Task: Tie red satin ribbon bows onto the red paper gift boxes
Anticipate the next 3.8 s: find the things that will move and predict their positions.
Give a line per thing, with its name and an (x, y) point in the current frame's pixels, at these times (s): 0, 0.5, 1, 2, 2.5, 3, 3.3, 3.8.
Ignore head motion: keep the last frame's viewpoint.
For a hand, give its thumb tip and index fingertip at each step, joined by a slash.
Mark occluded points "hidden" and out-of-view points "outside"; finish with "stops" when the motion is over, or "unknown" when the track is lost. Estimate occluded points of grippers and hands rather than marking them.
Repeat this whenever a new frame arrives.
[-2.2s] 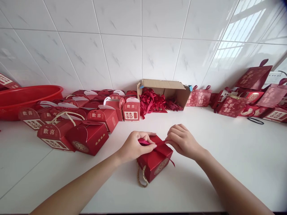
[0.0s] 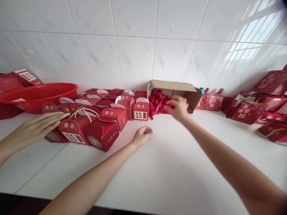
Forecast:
red gift box with rounded flaps: (141, 110) (147, 107) (192, 137) (178, 149) (178, 149) (178, 137) (174, 135) (174, 135)
red satin ribbon: hidden hidden hidden (152, 114) (159, 110) (173, 103) (190, 94) (192, 98)
left hand: (154, 132)/(152, 131) (156, 141)/(156, 142) (148, 129)/(145, 125) (146, 131)/(144, 123) (167, 144)/(171, 129) (179, 133)/(182, 122) (191, 121)/(187, 108) (174, 106)/(173, 115)
right hand: (165, 106)/(167, 102) (153, 96)/(152, 99) (187, 108)/(182, 106) (160, 115)/(159, 116) unknown

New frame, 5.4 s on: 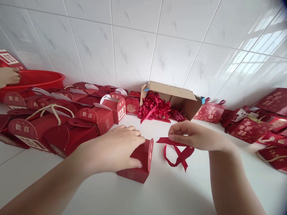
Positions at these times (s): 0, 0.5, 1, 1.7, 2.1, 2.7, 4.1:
red gift box with rounded flaps: (137, 162) (136, 164) (136, 164) (135, 164) (134, 161) (139, 161) (145, 163)
red satin ribbon: (178, 150) (175, 153) (174, 156) (171, 157) (154, 150) (202, 181) (168, 164)
left hand: (141, 161)/(142, 153) (143, 153)/(139, 154) (146, 149)/(140, 156) (142, 145)/(133, 158) (135, 141)/(120, 149) (129, 141)/(116, 147) (137, 140)/(131, 145)
right hand: (168, 138)/(177, 145) (162, 140)/(169, 146) (161, 144)/(170, 152) (157, 143)/(164, 152) (149, 134)/(150, 141) (191, 122)/(185, 131) (143, 138)/(143, 142)

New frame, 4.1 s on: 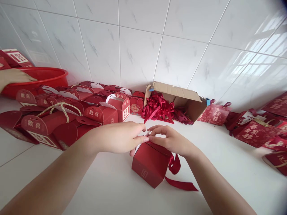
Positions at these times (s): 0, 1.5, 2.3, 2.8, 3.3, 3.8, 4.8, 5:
red gift box with rounded flaps: (151, 162) (144, 203) (147, 195) (147, 191) stops
red satin ribbon: (174, 164) (149, 171) (150, 166) (150, 173) (161, 167) (153, 165) (186, 195) (187, 198)
left hand: (144, 139)/(138, 144) (138, 151)/(126, 169) (137, 162)/(120, 169) (135, 166)/(118, 172) (121, 193)/(118, 206) (112, 139)/(115, 136) (165, 94)/(172, 99) (171, 95)/(177, 99)
right hand: (149, 138)/(149, 142) (180, 187)/(182, 188) (173, 174)/(175, 183) (174, 179)/(179, 189) (175, 207)/(166, 205) (210, 164)/(196, 157) (245, 108)/(208, 103) (240, 113)/(212, 104)

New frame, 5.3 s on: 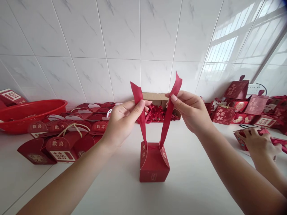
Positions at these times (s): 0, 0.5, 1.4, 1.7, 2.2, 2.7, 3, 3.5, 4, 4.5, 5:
red satin ribbon: (162, 136) (161, 137) (151, 126) (149, 120) (152, 152) (152, 152) (153, 152) (153, 151) (153, 153) (154, 155) (162, 146)
left hand: (145, 102)/(151, 104) (142, 103)/(149, 106) (142, 118)/(146, 112) (145, 115)/(147, 111) (104, 153)/(115, 146) (143, 154)/(139, 155) (147, 152)/(141, 153) (147, 149)/(142, 158) (143, 153)/(134, 160) (137, 150)/(131, 163) (159, 146)/(158, 141)
right hand: (172, 97)/(166, 97) (172, 98)/(166, 103) (160, 121)/(152, 125) (161, 122)/(152, 122) (194, 143)/(196, 149) (166, 144)/(166, 153) (160, 152)/(170, 166) (164, 151)/(169, 162) (166, 152)/(170, 161) (174, 156)/(179, 164) (167, 144)/(167, 151)

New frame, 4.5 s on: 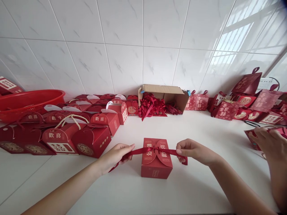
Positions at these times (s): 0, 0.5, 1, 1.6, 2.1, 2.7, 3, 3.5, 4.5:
red gift box with rounded flaps: (156, 159) (156, 160) (156, 160) (156, 160) (156, 160) (156, 160) (156, 160) (158, 161) (158, 171)
red satin ribbon: (155, 150) (165, 142) (157, 142) (150, 144) (155, 141) (153, 143) (155, 142) (153, 142) (162, 163)
left hand: (137, 144)/(131, 157) (161, 142)/(160, 137) (148, 144)/(151, 130) (150, 140)/(142, 154) (159, 141)/(157, 137) (151, 145)/(151, 147) (149, 146)/(152, 147) (152, 141)/(150, 137) (155, 157)/(161, 158)
right hand: (176, 152)/(181, 160) (171, 140)/(170, 147) (158, 141)/(157, 147) (155, 146)/(152, 147) (155, 142)/(153, 153) (157, 144)/(152, 142) (159, 146)/(152, 145) (157, 142)/(157, 152) (172, 162)/(168, 153)

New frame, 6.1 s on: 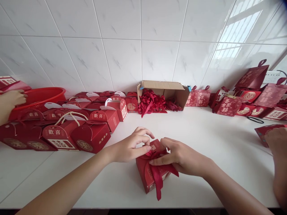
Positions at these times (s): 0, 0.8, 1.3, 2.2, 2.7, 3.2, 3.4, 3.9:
red satin ribbon: (157, 162) (156, 155) (158, 153) stops
left hand: (149, 148)/(146, 155) (157, 148)/(149, 150) (158, 149)/(150, 151) (159, 150)/(153, 150) (160, 153)/(153, 153) stops
right hand: (161, 163)/(149, 166) (164, 146)/(164, 142) (167, 144)/(169, 145) (169, 140)/(168, 145) (165, 142)/(173, 153) (166, 139)/(173, 149) (173, 143)/(179, 158) (177, 170)/(173, 167)

